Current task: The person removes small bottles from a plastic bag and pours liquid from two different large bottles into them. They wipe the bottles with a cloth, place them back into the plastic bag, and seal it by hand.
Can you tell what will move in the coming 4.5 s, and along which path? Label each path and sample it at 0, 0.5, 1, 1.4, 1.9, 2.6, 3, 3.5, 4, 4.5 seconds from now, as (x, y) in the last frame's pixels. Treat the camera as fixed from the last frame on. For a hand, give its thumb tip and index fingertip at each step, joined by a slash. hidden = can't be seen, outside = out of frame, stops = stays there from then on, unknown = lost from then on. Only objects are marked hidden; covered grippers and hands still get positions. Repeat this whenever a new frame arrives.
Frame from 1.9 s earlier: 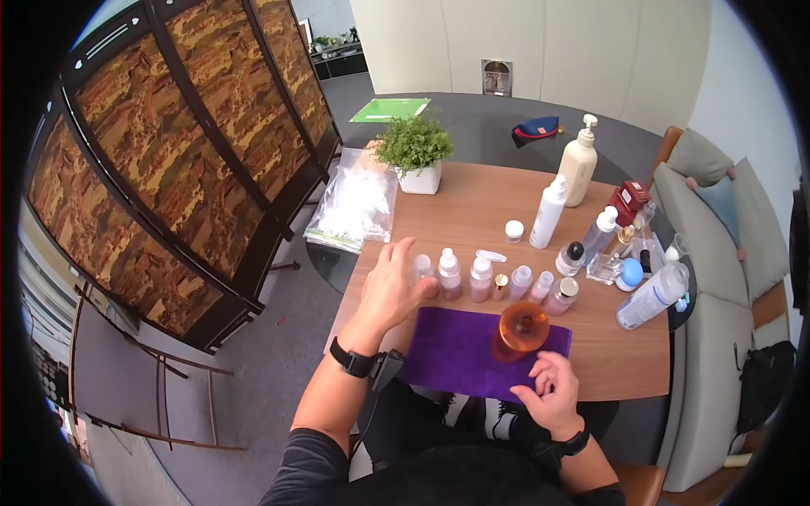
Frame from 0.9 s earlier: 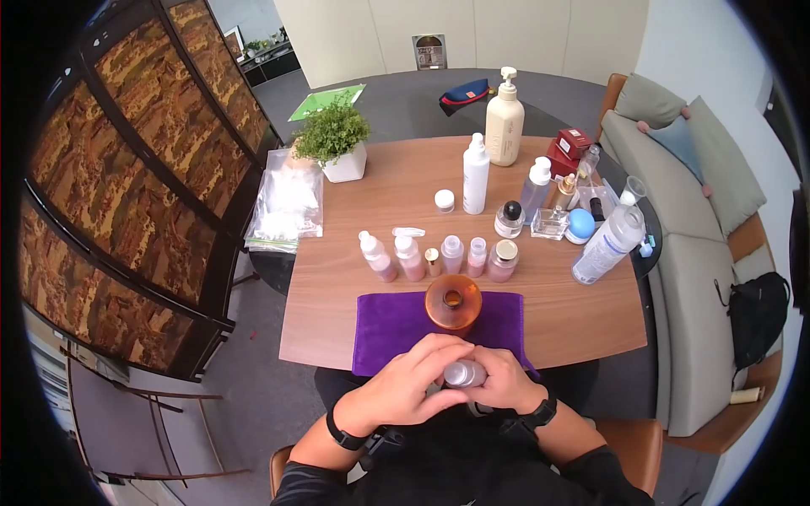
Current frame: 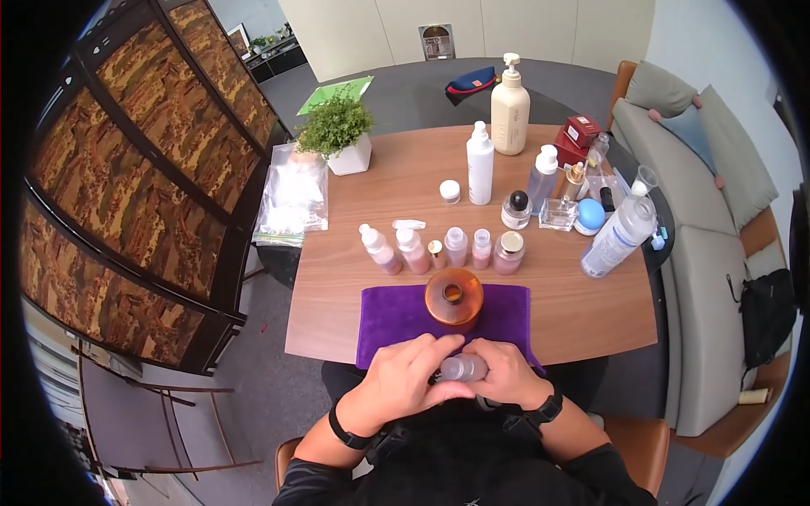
small clear plastic bottle: (472, 367) (474, 365) (473, 366) (485, 360) (491, 357) (514, 341) (524, 310) stops
small clear bottle cap: (451, 368) (456, 367) (445, 367) (364, 302) (385, 301) stops
large amber bottle: (454, 299) (454, 299) (454, 299) (454, 299) (454, 299) (459, 305) (455, 313) stops
left hand: (466, 391)/(463, 343) (470, 393)/(459, 335) (471, 382)/(456, 355) (376, 310)/(363, 292) (393, 307)/(384, 285) (472, 338)/(439, 281) (458, 343)/(437, 293) stops
right hand: (453, 380)/(463, 357) (455, 380)/(463, 355) (452, 382)/(464, 356) (458, 378)/(474, 357) (462, 376)/(478, 357) (495, 365)/(499, 328) (502, 333)/(510, 289) (501, 334)/(499, 285) (514, 331)/(502, 284) (516, 328)/(499, 283)

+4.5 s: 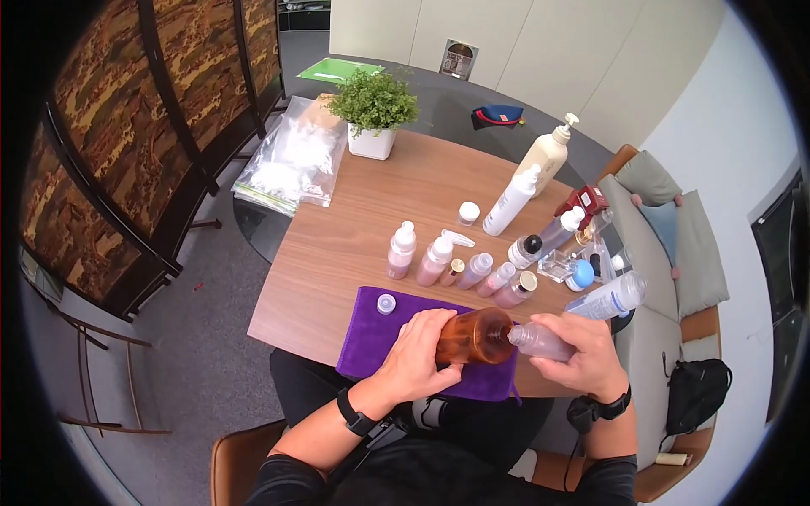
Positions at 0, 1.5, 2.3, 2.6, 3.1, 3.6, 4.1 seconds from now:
small clear plastic bottle: (543, 342) (541, 336) (544, 334) (544, 332) (542, 330) (532, 326) (521, 324)
right hand: (534, 360)/(534, 318) (542, 355)/(537, 316) (545, 354)/(539, 315) (547, 353)/(538, 312) (554, 351)/(538, 308) (551, 346)/(532, 305) (547, 344)/(524, 303)

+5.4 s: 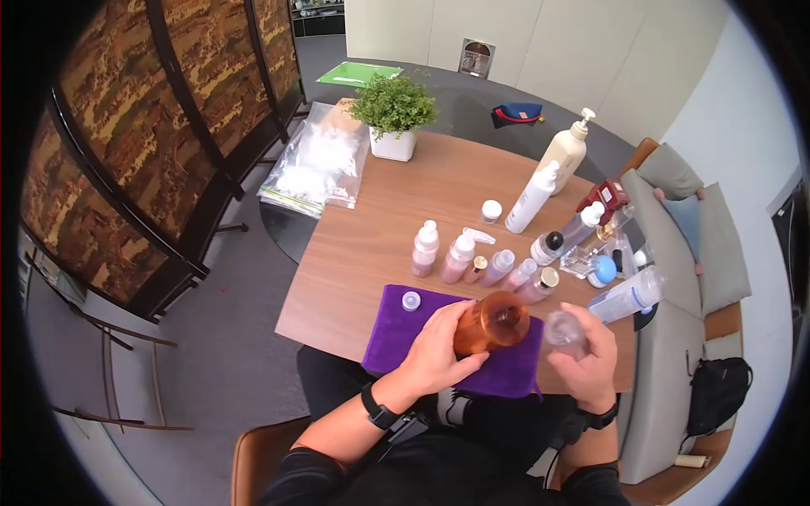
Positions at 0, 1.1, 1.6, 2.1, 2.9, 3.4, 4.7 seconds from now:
small clear plastic bottle: (566, 334) (493, 375) (505, 384) (502, 385) (497, 387) stops
small clear bottle cap: (410, 301) (490, 373) (498, 382) (496, 386) (502, 388) (499, 387) (472, 386)
left hand: (481, 357)/(471, 302) (490, 385)/(500, 360) (496, 394)/(510, 368) (494, 408)/(503, 366) (489, 401)/(511, 380) (496, 416)/(515, 365) (479, 404)/(489, 361)
right hand: (527, 364)/(551, 310) (490, 397)/(493, 363) (487, 402)/(493, 369) unknown

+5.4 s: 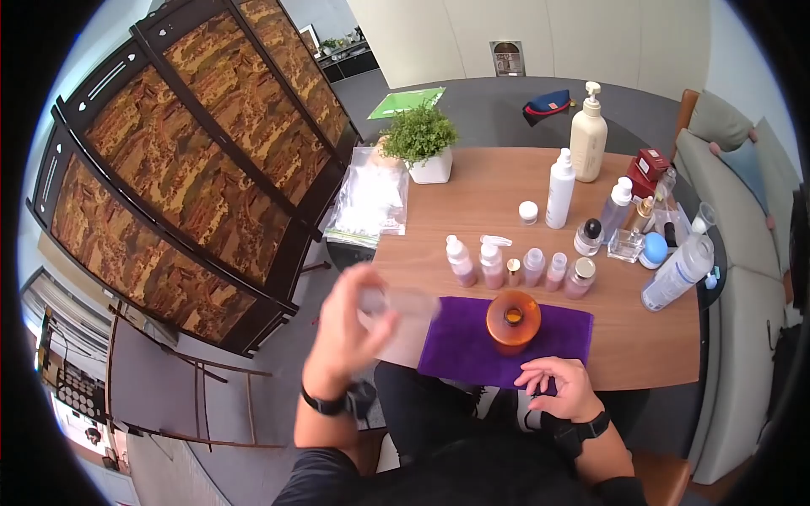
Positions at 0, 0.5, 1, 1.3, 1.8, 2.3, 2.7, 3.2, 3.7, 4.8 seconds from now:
small clear plastic bottle: (410, 306) (383, 258) stops
small clear bottle cap: (372, 301) (370, 244) stops
small clear spray bottle: (461, 264) (461, 264) (461, 264) (461, 264) (500, 402) (528, 387) (532, 392) (526, 402) (519, 404) (530, 397)
white spray nozzle top: (453, 243) (453, 243) (453, 243) (453, 243) (484, 391) (520, 380) (520, 395) (513, 404) (502, 405) (451, 312)
left hand: (394, 311)/(376, 268) (378, 257)/(368, 220) (451, 280)/(423, 215) (465, 272)/(435, 225) (505, 423)/(501, 385) (526, 400)/(522, 363) (536, 409)/(530, 378) (528, 430)/(528, 382) (522, 427)/(520, 371) (457, 317)/(444, 308)
right hand: (520, 408)/(524, 367) (526, 394)/(526, 371) (527, 391)/(526, 370) (531, 384)/(529, 365) (514, 428)/(517, 377) (509, 409)/(511, 385) (515, 404)/(516, 382) (511, 409)/(517, 390) stops

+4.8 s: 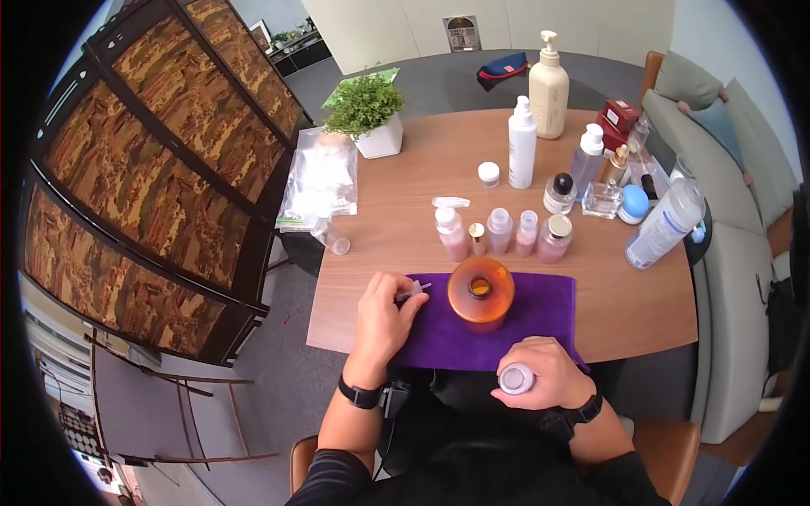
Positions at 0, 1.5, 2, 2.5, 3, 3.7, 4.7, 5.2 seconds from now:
small clear spray bottle: (515, 378) (557, 298) (562, 297) (560, 294) (555, 291) stops
left hand: (421, 297)/(405, 288) (492, 337)/(461, 269) stops
right hand: (494, 395)/(503, 374) (524, 339)/(535, 266) (536, 336)/(533, 268) (533, 327)/(525, 267) (533, 325)/(526, 265) (538, 328)/(536, 267) (529, 321)/(524, 263) (535, 325)/(532, 264)

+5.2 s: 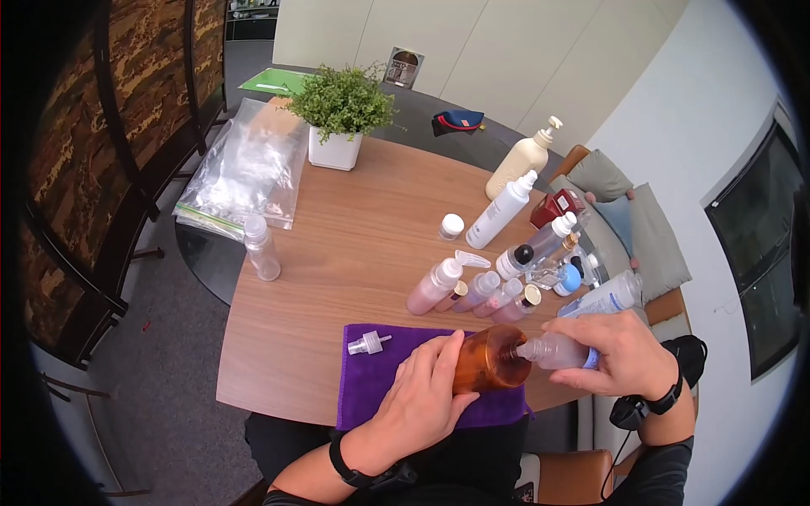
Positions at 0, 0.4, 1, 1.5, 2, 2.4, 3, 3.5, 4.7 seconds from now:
large amber bottle: hidden hidden hidden hidden (488, 360) (486, 359) (485, 360) (482, 360) (464, 361)
small clear spray bottle: (558, 352) (559, 351) (560, 351) (560, 349) (557, 349) (554, 349) (552, 350) (547, 354) (483, 426)
white spray nozzle top: (368, 343) (368, 343) (368, 343) (368, 343) (368, 343) (368, 343) (368, 343) (368, 343) (393, 384)
right hand: (553, 384)/(551, 332) (553, 383)/(554, 331) (558, 379)/(553, 330) (559, 379)/(556, 331) (566, 375)/(548, 323) (564, 375)/(548, 325) (554, 380)/(550, 331) (541, 390)/(540, 336) (481, 459)/(466, 414)

